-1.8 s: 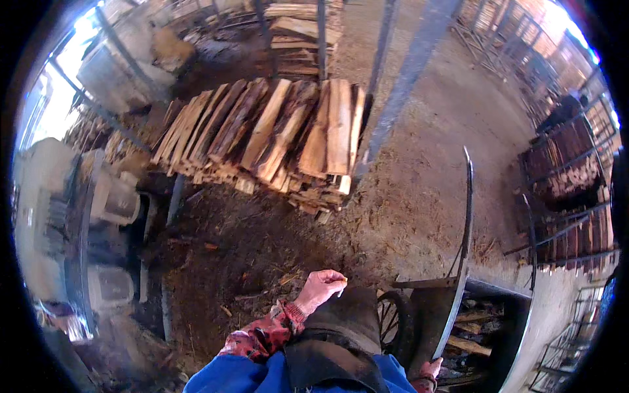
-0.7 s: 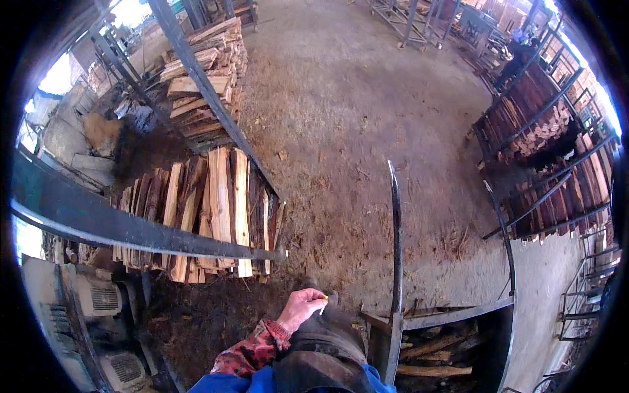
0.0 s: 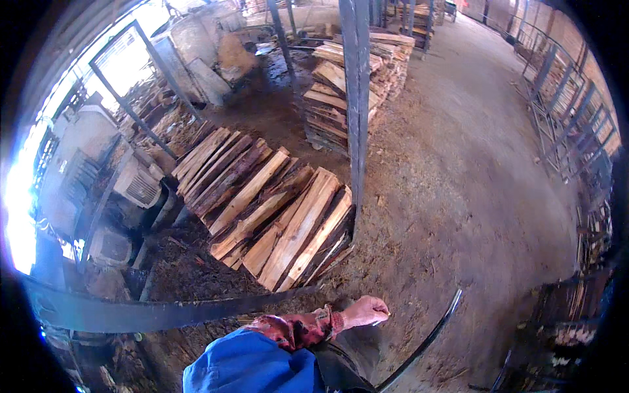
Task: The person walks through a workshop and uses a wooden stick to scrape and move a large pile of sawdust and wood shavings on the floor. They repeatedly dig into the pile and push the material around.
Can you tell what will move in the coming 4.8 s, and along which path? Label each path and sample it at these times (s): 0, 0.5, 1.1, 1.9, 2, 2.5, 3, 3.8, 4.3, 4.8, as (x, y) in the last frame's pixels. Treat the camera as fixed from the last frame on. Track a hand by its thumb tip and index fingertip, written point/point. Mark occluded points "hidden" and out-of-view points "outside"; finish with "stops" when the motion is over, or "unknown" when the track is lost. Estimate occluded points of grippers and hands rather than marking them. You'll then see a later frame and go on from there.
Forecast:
cigarette: (378, 321) (405, 290) (424, 244) (416, 187) (413, 180) (384, 157) (355, 143) (319, 130) (319, 122) (314, 113)
left hand: (386, 317)/(386, 317) (411, 280)/(410, 279) (428, 236)/(427, 236) (416, 180)/(415, 182) (414, 173)/(413, 175) (381, 150)/(381, 153) (351, 141)/(352, 144) (315, 128)/(315, 131) (314, 121)/(314, 123) (310, 110)/(311, 112)
right hand: (392, 361)/(399, 360) (427, 321)/(432, 318) (440, 296)/(443, 294) (483, 257)/(485, 255) (489, 232)/(490, 229) (441, 161)/(441, 162) (393, 125)/(392, 126) (342, 98)/(338, 98) stops

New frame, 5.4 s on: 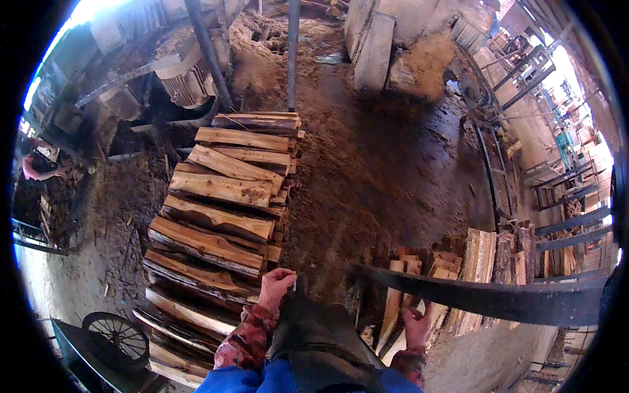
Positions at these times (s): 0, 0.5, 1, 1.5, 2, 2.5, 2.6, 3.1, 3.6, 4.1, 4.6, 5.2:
cigarette: (295, 284) (302, 270) (342, 227) (338, 183) (335, 152) (355, 103) (357, 95) (343, 53) (331, 38) (322, 26) (314, 16) (309, 8)
left hand: (295, 275)/(295, 275) (302, 261)/(302, 261) (344, 220)/(345, 219) (342, 176)/(342, 176) (335, 146)/(335, 148) (355, 99)/(354, 100) (357, 91)/(357, 93) (342, 50)/(342, 52) (334, 41)/(333, 43) (321, 30)/(322, 33) (311, 14)/(311, 16) (306, 7)/(305, 8)
right hand: (404, 310)/(426, 296) (406, 296)/(424, 280) (399, 304)/(414, 292) (387, 301)/(400, 297) (394, 255)/(403, 253) (412, 196)/(417, 198) (418, 186)/(422, 188) (398, 128)/(400, 132) (407, 104)/(407, 105) (385, 68)/(388, 71) (376, 63)/(377, 67) (355, 32)/(356, 35)

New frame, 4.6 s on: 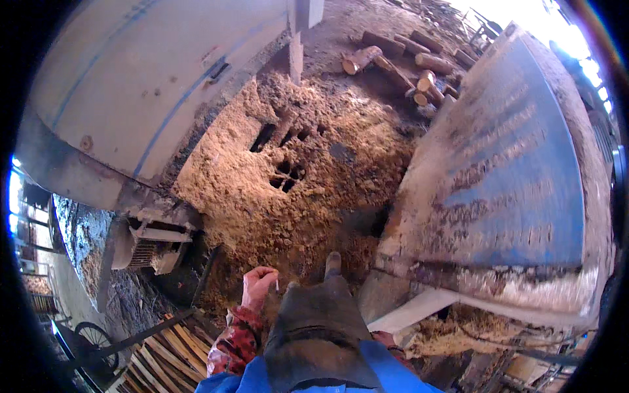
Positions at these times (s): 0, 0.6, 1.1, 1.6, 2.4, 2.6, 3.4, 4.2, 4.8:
cigarette: (277, 283) (282, 244) (271, 189) (287, 158) (275, 176) hidden hidden hidden hidden
wide sawdust-coated wooden slab: (283, 129) (283, 129) (283, 129) (283, 129) (283, 129) (283, 129) (283, 129) (283, 129) (294, 172)
left hand: (276, 274)/(276, 274) (277, 239)/(277, 237) (265, 186)/(264, 184) (280, 162)/(279, 161) (271, 180)/(271, 182) (277, 172)/(272, 175) (319, 181)/(319, 184) (308, 175)/(308, 176) (305, 181)/(307, 186)
right hand: (371, 335)/(373, 331) (387, 255)/(387, 256) (391, 248)/(391, 251) (393, 176)/(395, 177) (386, 162)/(388, 166) (374, 154)/(376, 156) (326, 139)/(326, 138) (285, 134)/(276, 129) (311, 177)/(311, 178)

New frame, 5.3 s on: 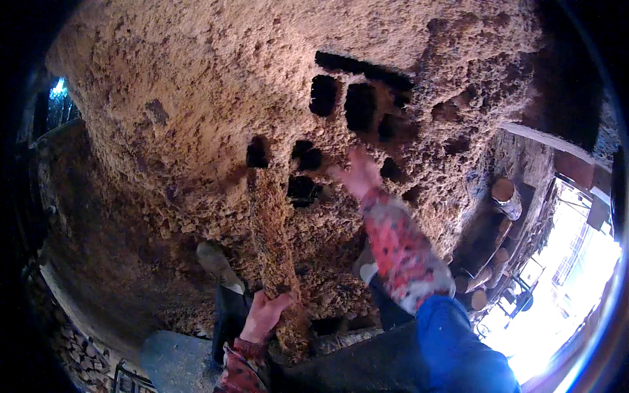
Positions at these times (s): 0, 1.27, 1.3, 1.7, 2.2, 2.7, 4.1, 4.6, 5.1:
wide sawdust-coated wooden slab: (276, 257) (261, 241) (260, 240) (261, 241) (260, 238) (263, 243) (259, 228) (259, 233) (259, 245)
small wood chunk: hidden hidden hidden hidden (271, 114) (380, 117) hidden hidden hidden
left hand: (288, 294)/(293, 284) (278, 283)/(279, 278) (278, 284)/(278, 278) (277, 278)/(279, 275) (276, 282)/(280, 278) (274, 279)/(277, 276) (253, 273)/(279, 265) (280, 267)/(285, 266) (270, 271)/(279, 263)
right hand: (332, 171)/(351, 147) (289, 154)/(295, 140) (282, 148)/(291, 131) (365, 129)/(377, 118) (281, 126)/(280, 118) (374, 139)/(395, 125) (495, 19)/(488, 19) outside outside

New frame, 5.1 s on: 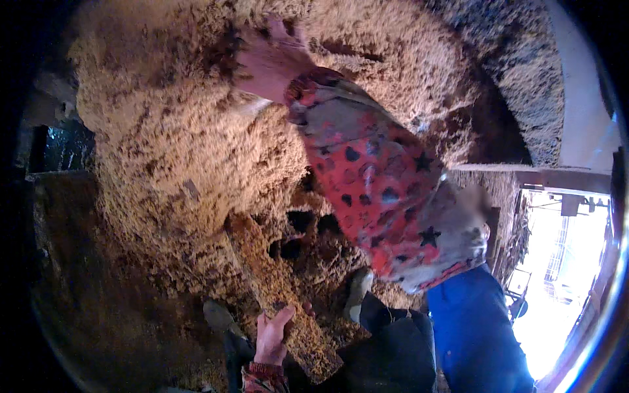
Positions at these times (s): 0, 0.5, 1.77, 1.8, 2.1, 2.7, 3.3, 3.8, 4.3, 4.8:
dark bark-covered wooden stick: hidden hidden (403, 221) (420, 220) (410, 211) (385, 232) (392, 262) (379, 255) (363, 239) (359, 271)
right hand: (240, 82)/(240, 57) (368, 211)/(368, 187) (405, 241)/(404, 237) (416, 237)/(415, 234) (398, 214)/(397, 215) (376, 240)/(374, 243) (384, 266)/(381, 266) (368, 264)/(371, 261) (361, 249)/(362, 250) (354, 286)/(353, 284)

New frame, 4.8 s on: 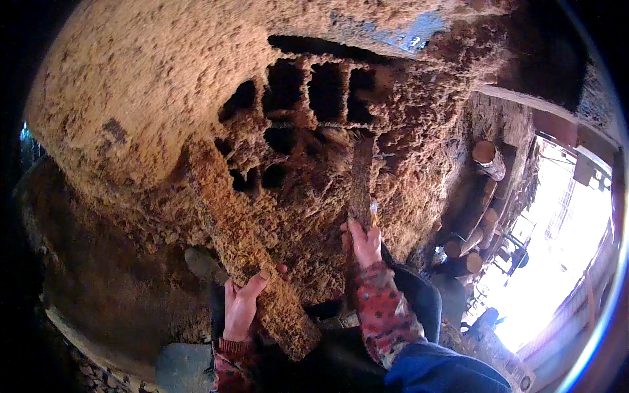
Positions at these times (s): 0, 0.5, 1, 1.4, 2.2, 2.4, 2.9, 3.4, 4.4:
wide sawdust-coated wooden slab: (246, 252) (206, 257) (211, 257) (219, 259) (160, 293) (169, 300) (173, 285) (171, 274) (167, 297)
dark bark-covered wooden stick: (361, 201) (296, 230) (359, 218) (424, 172) (260, 207) (186, 226) (372, 150) (181, 228) (154, 261)
left hand: (258, 274)/(273, 269) (238, 300)/(244, 282) (250, 299)/(246, 284) (249, 293)/(257, 281) (194, 306)/(191, 295) (182, 301)/(181, 292) (194, 297)/(195, 287) (196, 292)/(201, 283) (193, 318)/(190, 290)
right hand: (355, 220)/(354, 216) (317, 247)/(317, 235) (380, 229)/(382, 220) (428, 192)/(428, 182) (289, 227)/(282, 210) (214, 239)/(212, 223) (371, 178)/(370, 175) (217, 262)/(217, 245) (160, 245)/(163, 248)

